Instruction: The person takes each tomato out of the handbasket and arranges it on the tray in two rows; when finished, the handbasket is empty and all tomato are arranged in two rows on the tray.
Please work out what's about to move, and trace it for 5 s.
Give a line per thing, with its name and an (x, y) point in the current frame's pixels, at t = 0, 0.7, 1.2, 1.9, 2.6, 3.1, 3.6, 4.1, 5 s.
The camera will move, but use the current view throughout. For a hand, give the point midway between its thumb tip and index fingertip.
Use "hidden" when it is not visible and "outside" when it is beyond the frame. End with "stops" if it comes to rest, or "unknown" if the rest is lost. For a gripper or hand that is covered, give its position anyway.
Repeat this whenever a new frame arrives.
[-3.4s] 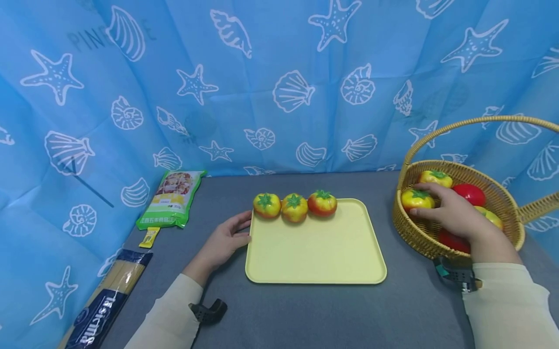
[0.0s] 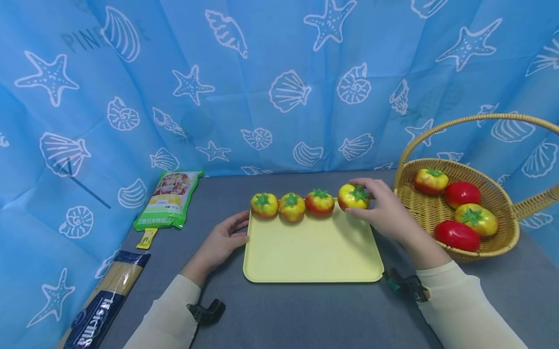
right hand: (354, 197) (351, 205) (354, 202) (359, 186) (388, 169) (416, 160) (440, 166) (458, 180) (449, 208)

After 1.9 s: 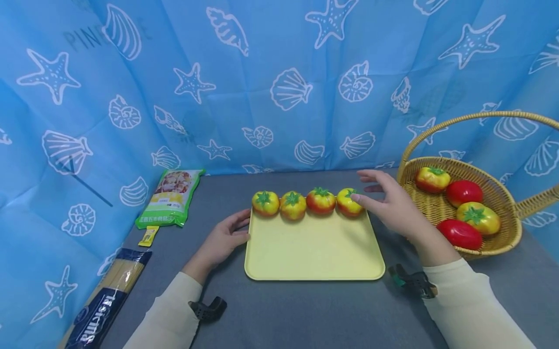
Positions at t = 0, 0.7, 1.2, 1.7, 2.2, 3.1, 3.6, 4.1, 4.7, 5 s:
yellow-red tomato with green stem: (459, 235) (459, 235) (459, 235) (459, 235) (459, 235) (459, 235) (443, 229) (441, 226) (447, 225) (456, 219)
right hand: (360, 185) (389, 167) (417, 158) (442, 165) (460, 178) (451, 206) (437, 221) (437, 221) (445, 215) (456, 212)

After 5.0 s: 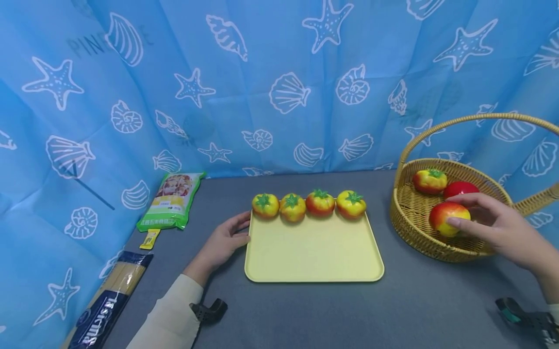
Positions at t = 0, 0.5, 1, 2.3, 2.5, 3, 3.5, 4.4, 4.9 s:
yellow-red tomato with green stem: (450, 218) (446, 208) (434, 203) (353, 214) (339, 217) (308, 231) (284, 236) (269, 233) (265, 231)
right hand: (454, 212) (452, 204) (439, 199) (354, 213) (336, 219) (306, 234) (282, 238) (266, 236) (264, 234)

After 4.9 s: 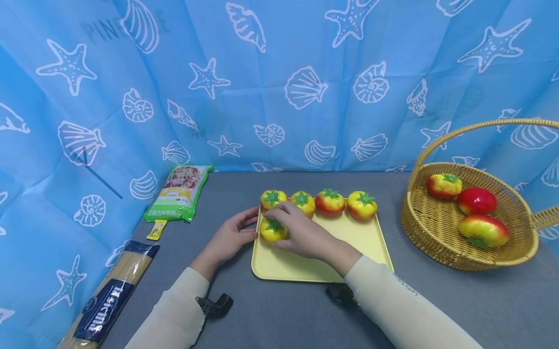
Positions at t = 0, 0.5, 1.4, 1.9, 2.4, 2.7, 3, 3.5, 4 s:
right hand: (273, 231) (275, 231) (302, 212) (340, 207) (383, 192) (405, 184) (424, 179) (466, 168) (501, 163)

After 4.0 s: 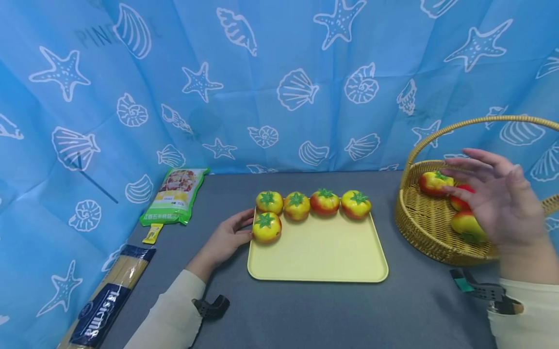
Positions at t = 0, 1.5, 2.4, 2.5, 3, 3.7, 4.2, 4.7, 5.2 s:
yellow-red tomato with green stem: (470, 227) (468, 230) (452, 228) (449, 225) (451, 213) (449, 201) (449, 195) (436, 193) (423, 190)
right hand: (486, 159) (455, 200) (444, 219) (445, 217) (445, 205) (445, 196) (443, 190) (434, 190) (424, 193)

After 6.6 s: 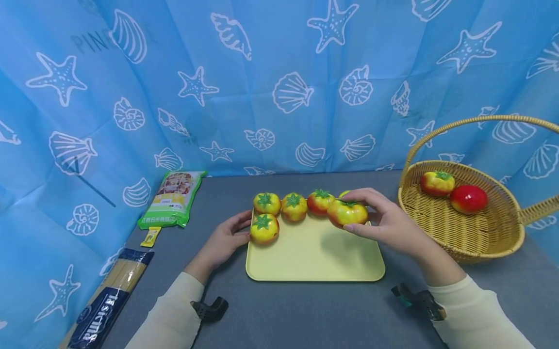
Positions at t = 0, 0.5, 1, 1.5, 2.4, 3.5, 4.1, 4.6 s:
yellow-red tomato with green stem: (348, 213) (323, 230) (305, 232) (299, 231) stops
right hand: (349, 214) (323, 232) (305, 235) (302, 233) (300, 227) (340, 190) (393, 163) (436, 152)

